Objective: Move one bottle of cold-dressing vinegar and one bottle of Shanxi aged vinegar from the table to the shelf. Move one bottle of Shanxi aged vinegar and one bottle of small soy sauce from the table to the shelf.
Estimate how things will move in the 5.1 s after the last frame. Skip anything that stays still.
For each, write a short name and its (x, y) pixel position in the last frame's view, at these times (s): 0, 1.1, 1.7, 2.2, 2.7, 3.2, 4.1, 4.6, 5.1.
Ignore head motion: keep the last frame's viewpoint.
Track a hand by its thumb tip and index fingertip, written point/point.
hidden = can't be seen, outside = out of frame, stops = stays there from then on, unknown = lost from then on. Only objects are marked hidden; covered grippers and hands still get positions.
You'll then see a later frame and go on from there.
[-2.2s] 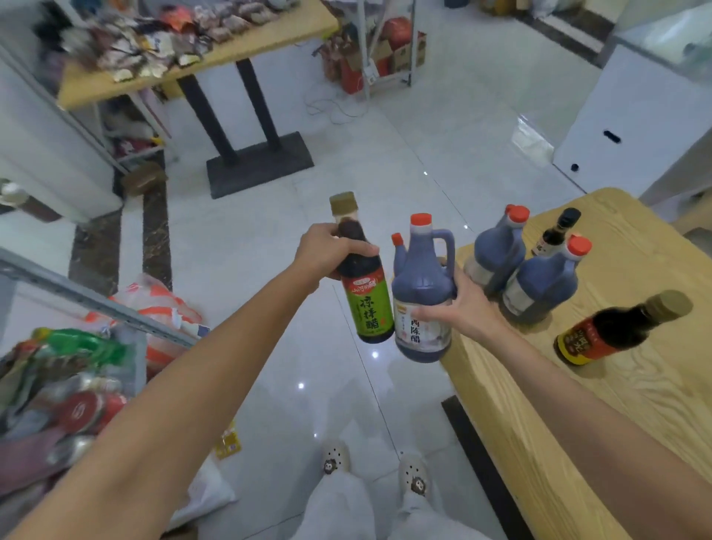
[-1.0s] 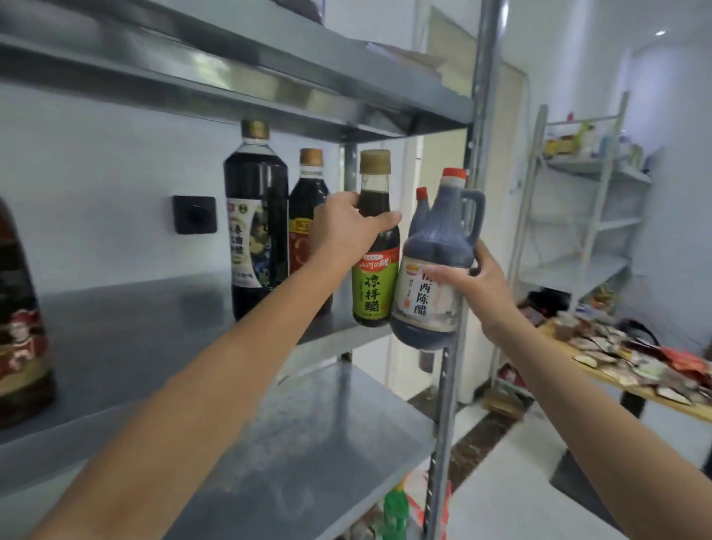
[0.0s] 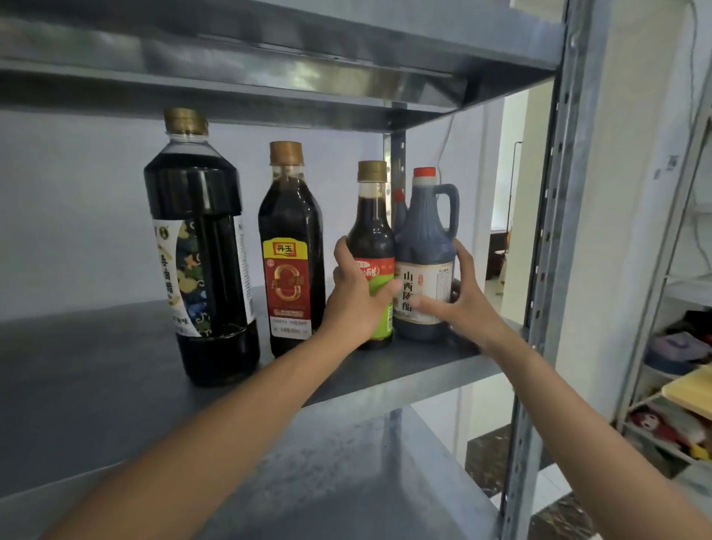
green-label vinegar bottle: (372, 262) (361, 274) stops
red-capped aged vinegar jug: (424, 263) (403, 319) stops
red-capped aged vinegar jug: hidden hidden hidden hidden hidden hidden outside outside (290, 338)
red-and-yellow-label sauce bottle: hidden hidden hidden hidden hidden hidden hidden outside (422, 296)
left hand: (397, 274)/(350, 231) outside unknown
right hand: (410, 300)/(442, 241) outside unknown

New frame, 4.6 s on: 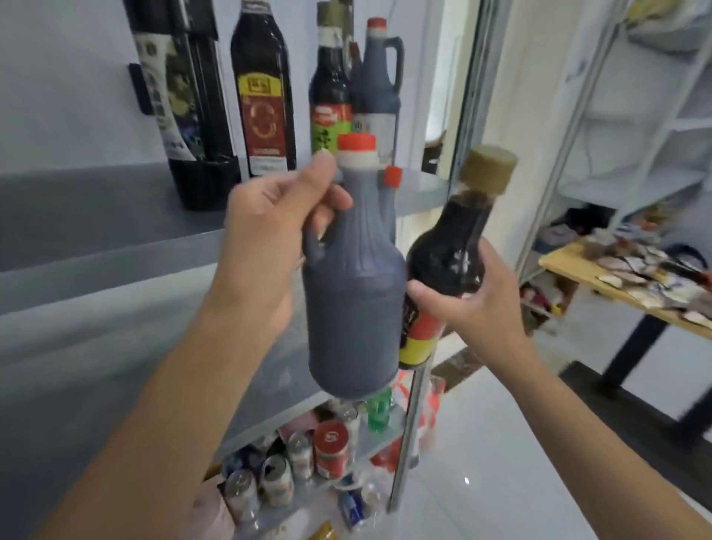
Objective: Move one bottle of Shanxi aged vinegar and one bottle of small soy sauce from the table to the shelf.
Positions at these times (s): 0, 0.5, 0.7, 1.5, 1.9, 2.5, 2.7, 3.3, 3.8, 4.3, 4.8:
red-capped aged vinegar jug: (354, 284) (327, 104) (308, 99) (295, 110) (261, 87) stops
red-and-yellow-label sauce bottle: (445, 265) (390, 113) (366, 108) (333, 110) (328, 104) stops
left hand: (328, 153)/(349, 202) outside outside/(280, 17) (253, 52)/(249, 53) (291, 225)/(278, 199) (377, 512)/(386, 446) outside outside unknown
right hand: (407, 280)/(431, 245) (356, 120)/(379, 101) (333, 108)/(355, 92) (323, 119)/(338, 95) (329, 205)/(352, 180) (463, 480)/(482, 454) outside unknown

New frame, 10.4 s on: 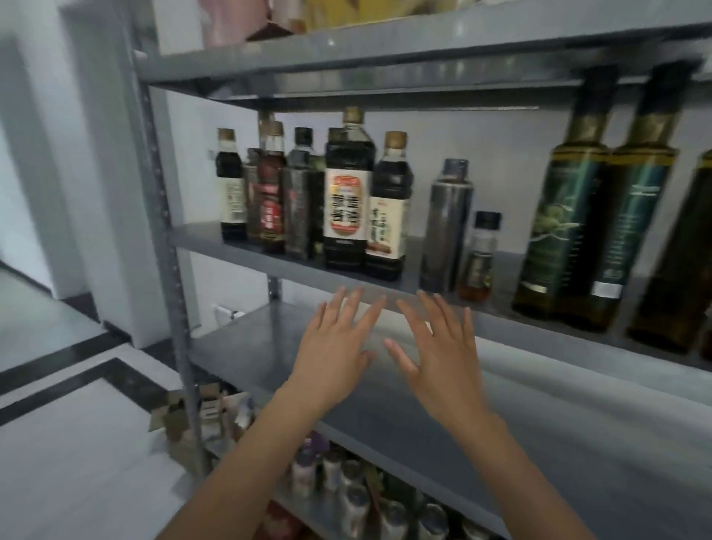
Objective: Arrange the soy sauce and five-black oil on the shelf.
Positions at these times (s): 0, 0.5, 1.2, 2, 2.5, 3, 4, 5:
cream-label organic soy sauce bottle: (231, 187) (231, 187) (231, 187) (222, 181) (222, 181) (234, 180) (261, 176) (260, 178)
dark five-black oil bottle: (253, 195) (253, 195) (253, 195) (253, 195) (249, 192) (262, 192) (282, 184) (279, 186)
left hand: (374, 341)/(383, 286) (249, 307)/(255, 265) (217, 228)/(215, 209) (230, 222)/(237, 211) (229, 220)/(237, 206) (243, 215)/(248, 207) (269, 205)/(271, 200) (241, 228)/(252, 227)
right hand: (388, 337)/(399, 303) (257, 284)/(272, 264) (235, 242)/(248, 224) (230, 221)/(235, 207) (238, 230)/(263, 207) (255, 228)/(275, 214) (277, 216)/(297, 205) (248, 229)/(264, 237)

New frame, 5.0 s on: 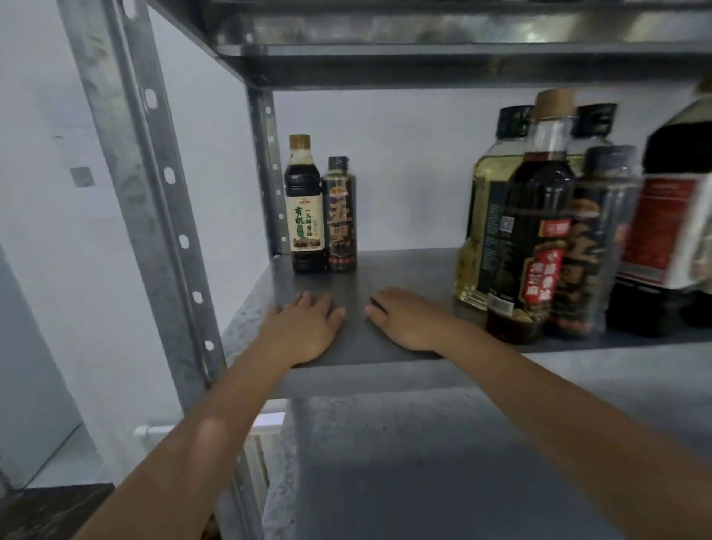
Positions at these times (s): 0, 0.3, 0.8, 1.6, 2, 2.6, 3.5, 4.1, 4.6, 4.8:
red-label sesame oil bottle: (532, 228) (532, 228) (530, 229) (398, 231) (337, 217) (304, 207) (271, 201) (285, 198) (296, 196) (305, 195)
dark five-black oil bottle: (593, 244) (593, 244) (586, 238) (457, 242) (385, 227) (374, 216) (372, 211) (382, 212) (391, 212) (393, 211)
left hand: (340, 306)/(330, 296) (376, 327)/(370, 304) (552, 309)/(498, 255) (406, 310)/(375, 253) (361, 281)/(331, 247) (324, 261)/(293, 237) (285, 249)/(264, 238) (294, 245)/(276, 233) (308, 244)/(287, 231) (323, 223)/(311, 200)
right hand: (363, 305)/(374, 308) (477, 364)/(458, 343) (549, 321)/(570, 285) (431, 325)/(448, 285) (370, 294)/(384, 263) (366, 268)/(384, 239) (362, 259)/(379, 234) (370, 255)/(390, 233) (382, 253)/(406, 234) (383, 250)/(406, 234)

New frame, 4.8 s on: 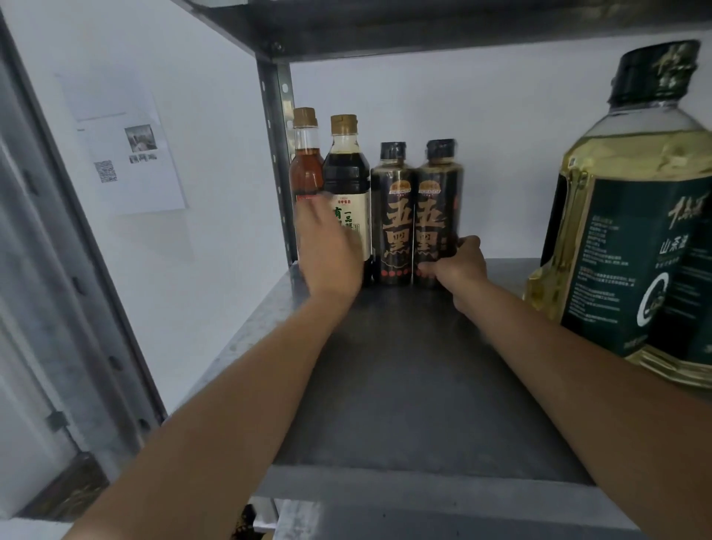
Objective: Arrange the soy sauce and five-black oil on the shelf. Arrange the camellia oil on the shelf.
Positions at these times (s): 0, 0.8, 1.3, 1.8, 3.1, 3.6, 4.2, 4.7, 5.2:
dark five-black oil bottle: (393, 215) (401, 215) (411, 214) (423, 212) (436, 221) hidden hidden hidden hidden
dark five-black oil bottle: (438, 214) (453, 214) (454, 213) (467, 211) (481, 218) stops
green-label camellia oil bottle: (629, 228) (629, 228) (629, 228) (629, 228) (639, 237) (469, 233) (405, 227) (439, 215) (443, 211)
green-label camellia oil bottle: (688, 284) (688, 284) (688, 284) (688, 284) outside outside (652, 230) (566, 208) (531, 200)
left hand: (344, 231)/(331, 201) (412, 266)/(384, 247) (417, 266)/(390, 245) (429, 268)/(403, 247) (645, 343)/(550, 264) (485, 332)/(436, 256) (419, 312)/(390, 252) (441, 292)/(425, 244) (441, 286)/(431, 243)
right hand: (423, 264)/(455, 244) (440, 263)/(468, 243) (441, 267)/(472, 248) (451, 270)/(484, 247) (687, 394)/outside (652, 338)/(701, 302) (591, 334)/(675, 273) (538, 291)/(561, 247) (525, 271)/(531, 247)

